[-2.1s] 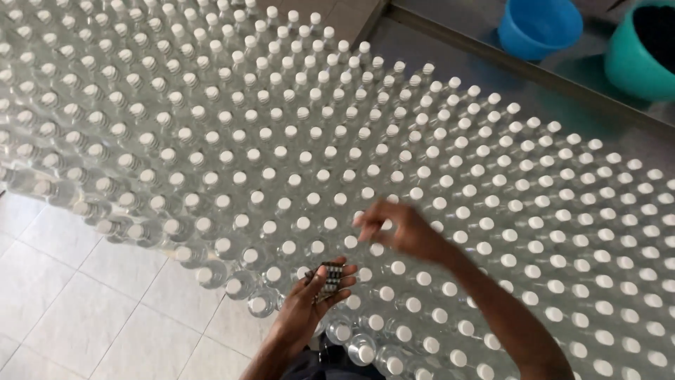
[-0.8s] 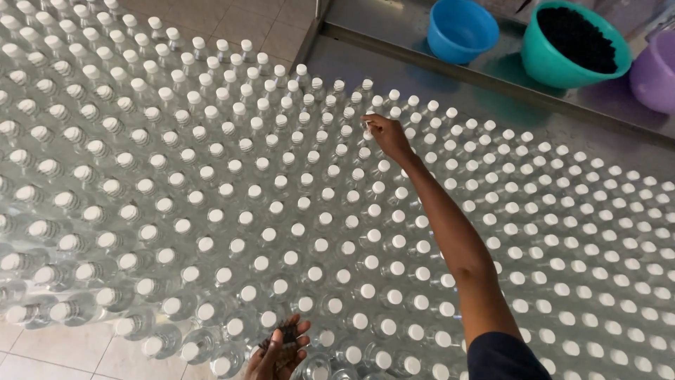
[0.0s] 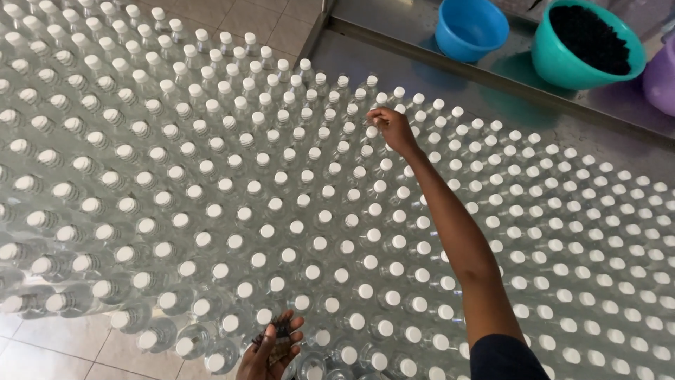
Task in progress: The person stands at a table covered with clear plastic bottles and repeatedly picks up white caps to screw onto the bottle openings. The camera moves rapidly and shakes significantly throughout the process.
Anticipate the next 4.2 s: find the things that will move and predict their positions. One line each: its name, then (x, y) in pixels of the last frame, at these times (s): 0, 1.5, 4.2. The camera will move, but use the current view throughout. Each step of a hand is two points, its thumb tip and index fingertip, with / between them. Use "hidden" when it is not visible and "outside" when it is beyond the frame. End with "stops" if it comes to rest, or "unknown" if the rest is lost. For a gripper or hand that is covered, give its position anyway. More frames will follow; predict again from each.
stack of black-printed plastic cap seals: (276, 334) (285, 318) (282, 297)
left hand: (267, 326)/(287, 316) (274, 307)/(295, 295) (268, 290)/(289, 278)
right hand: (376, 118)/(368, 115) (377, 134)/(369, 118) (360, 117)/(360, 110)

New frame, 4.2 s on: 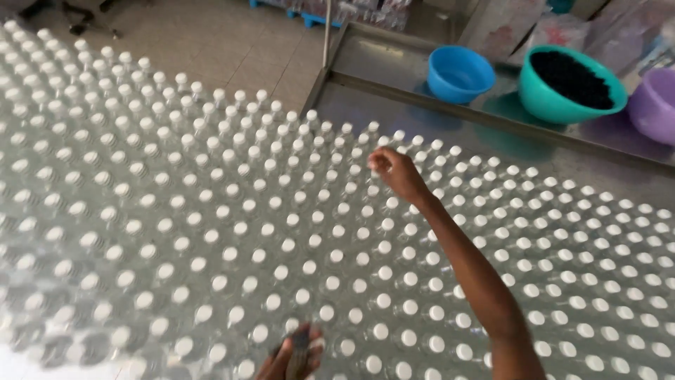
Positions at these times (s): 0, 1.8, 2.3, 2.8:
stack of black-printed plastic cap seals: (299, 346) hidden hidden outside
right hand: (370, 167)/(369, 160) (382, 143)/(383, 138) (381, 145)/(380, 128) outside

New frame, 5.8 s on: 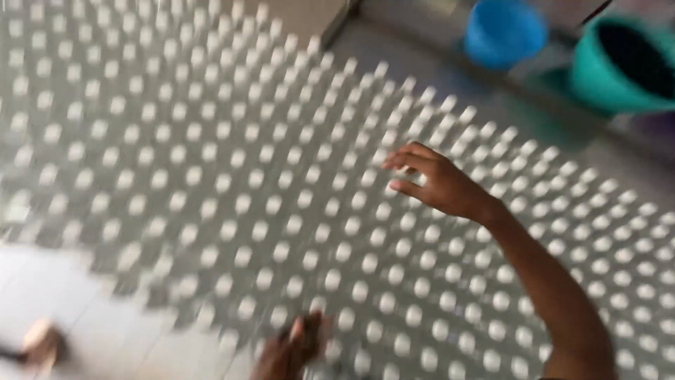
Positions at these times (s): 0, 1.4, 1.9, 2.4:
stack of black-printed plastic cap seals: (303, 340) hidden hidden (270, 356)
right hand: (394, 186)/(383, 170) (408, 87)/(405, 75) (404, 103)/(399, 96) (400, 109)/(393, 98)

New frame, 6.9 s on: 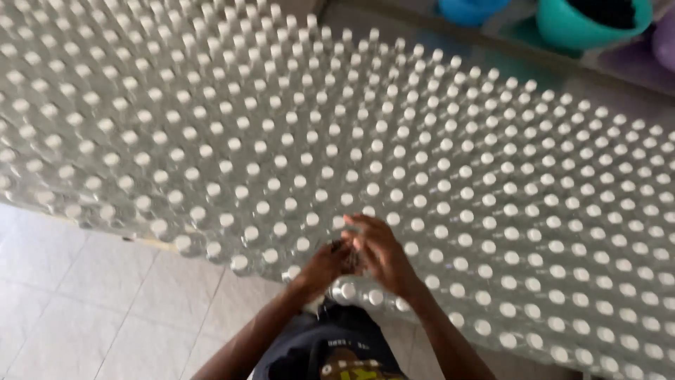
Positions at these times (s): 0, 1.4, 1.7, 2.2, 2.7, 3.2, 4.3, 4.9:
stack of black-printed plastic cap seals: (346, 254) (268, 346) (258, 352) (262, 351) (266, 348) (273, 340) (283, 335) (280, 332)
left hand: (353, 251)/(364, 253) (261, 337)/(284, 320) (250, 344)/(274, 327) (254, 343)/(277, 326) (257, 338)/(281, 321) (265, 332)/(287, 314) (274, 325)/(294, 310) (273, 324)/(293, 309)
right hand: (355, 249)/(342, 239) (331, 262)/(319, 264) (322, 266)/(318, 263) (334, 257)/(311, 264) (334, 258)/(315, 260) (327, 261)/(314, 261) (327, 269)/(317, 262) (313, 261)/(331, 259)

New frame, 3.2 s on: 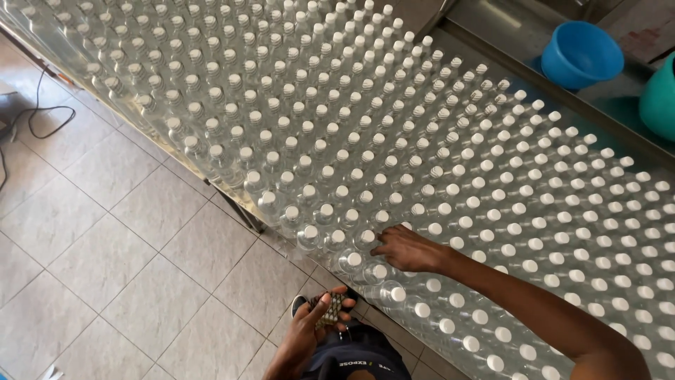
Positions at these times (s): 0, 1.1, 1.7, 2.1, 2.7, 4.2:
stack of black-printed plastic cap seals: (329, 307) (338, 307) (336, 303) (331, 299) (333, 289) (329, 287)
left hand: (327, 296)/(345, 290) (334, 294)/(351, 288) (334, 293)/(350, 288) (329, 289)/(346, 284) (327, 277)/(347, 274) (350, 292)/(344, 287)
right hand: (386, 258)/(372, 254) (385, 265)/(375, 255) (377, 253)/(392, 257) (401, 233)/(397, 228) (395, 245)/(400, 224) (362, 289)/(365, 276)

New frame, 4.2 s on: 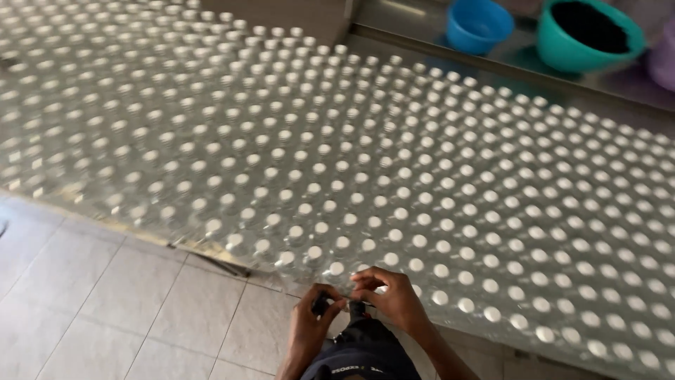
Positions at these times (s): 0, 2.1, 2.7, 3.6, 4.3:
stack of black-printed plastic cap seals: (322, 304) (359, 273) (387, 231) (361, 267) (362, 269)
left hand: (343, 301)/(335, 299) (362, 269)/(363, 254) (395, 227)/(400, 220) (359, 257)/(365, 250) (361, 259)/(365, 252)
right hand: (352, 294)/(351, 281) (418, 110)/(419, 99) (408, 231)/(399, 216) (418, 106)/(414, 98) (411, 120)/(416, 109)

